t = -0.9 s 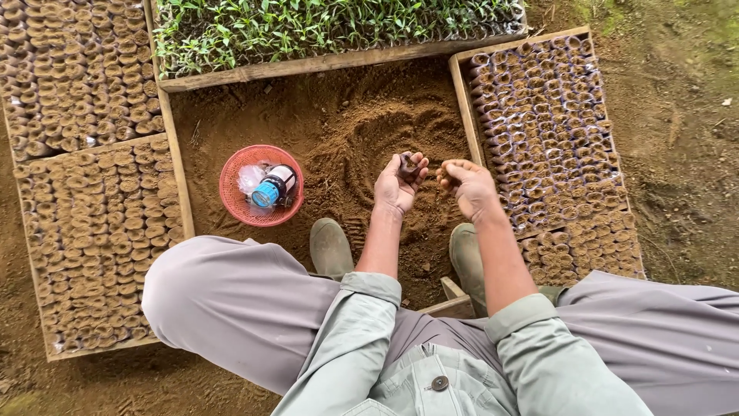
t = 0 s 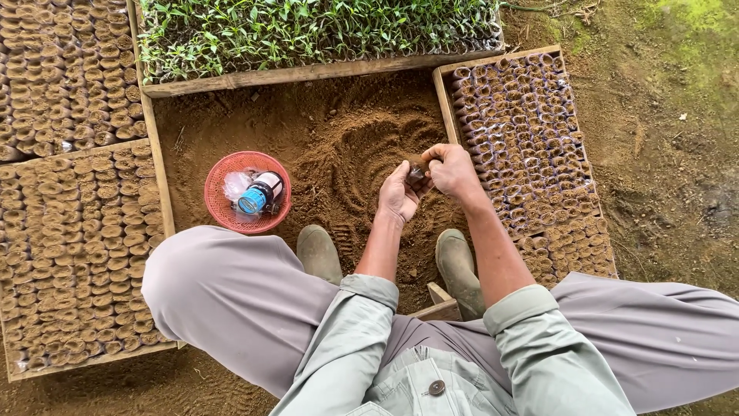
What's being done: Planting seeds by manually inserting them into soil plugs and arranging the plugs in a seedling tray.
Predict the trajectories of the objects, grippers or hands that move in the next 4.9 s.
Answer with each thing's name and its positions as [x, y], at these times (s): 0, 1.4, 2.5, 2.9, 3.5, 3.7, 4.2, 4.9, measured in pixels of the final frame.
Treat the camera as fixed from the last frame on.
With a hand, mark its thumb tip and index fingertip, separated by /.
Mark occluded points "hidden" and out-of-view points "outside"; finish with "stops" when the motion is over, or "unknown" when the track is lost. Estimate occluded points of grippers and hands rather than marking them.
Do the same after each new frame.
small soil plug in plastic sleeve: [416, 174] [416, 170] [412, 169] [396, 170] [377, 161] [377, 159] [387, 163] [397, 168]
left hand: [403, 160]/[413, 161] [403, 158]/[414, 158] [399, 158]/[410, 156] [382, 157]/[394, 158] [365, 160]/[373, 147] [365, 159]/[373, 146] [374, 161]/[382, 148] [388, 166]/[395, 153]
right hand: [436, 164]/[423, 159] [423, 174]/[425, 167] [416, 175]/[415, 171] [430, 167]/[434, 159] [382, 196]/[382, 183] [385, 220]/[378, 214] [426, 159]/[427, 154] [408, 163]/[395, 165]

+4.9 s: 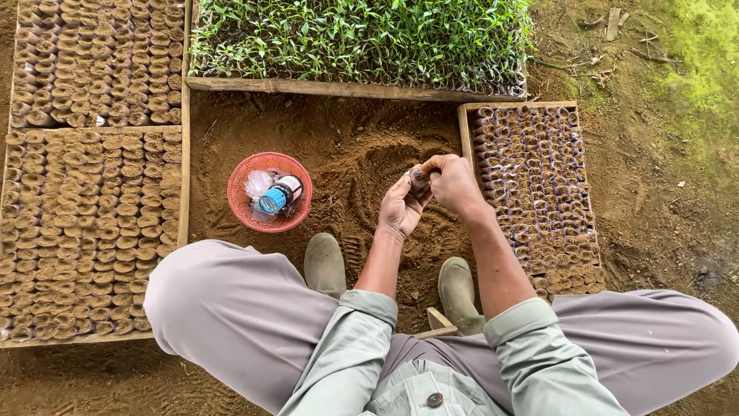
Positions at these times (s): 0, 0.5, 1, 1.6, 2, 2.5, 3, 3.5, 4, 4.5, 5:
small soil plug in plastic sleeve: [418, 179] [419, 180] [406, 178] [398, 173] [411, 180] [411, 184] [408, 185] [409, 186] [424, 190] [432, 193] [440, 192]
left hand: [407, 177]/[416, 166] [404, 173]/[418, 167] [392, 172]/[406, 165] [383, 167]/[397, 159] [398, 175]/[409, 168] [400, 172]/[414, 166] [394, 172]/[411, 169] [396, 172]/[413, 169] [416, 176]/[426, 171] [429, 180]/[438, 175] [431, 180]/[437, 175]
right hand: [431, 175]/[419, 175] [428, 171]/[428, 164] [437, 184]/[436, 183] [413, 221]/[416, 216] [420, 176]/[413, 168] [411, 178]/[416, 168] [426, 173]/[428, 167] [414, 182]/[419, 187] [427, 183]/[437, 185] [437, 186]/[443, 191] [448, 192]/[447, 198]

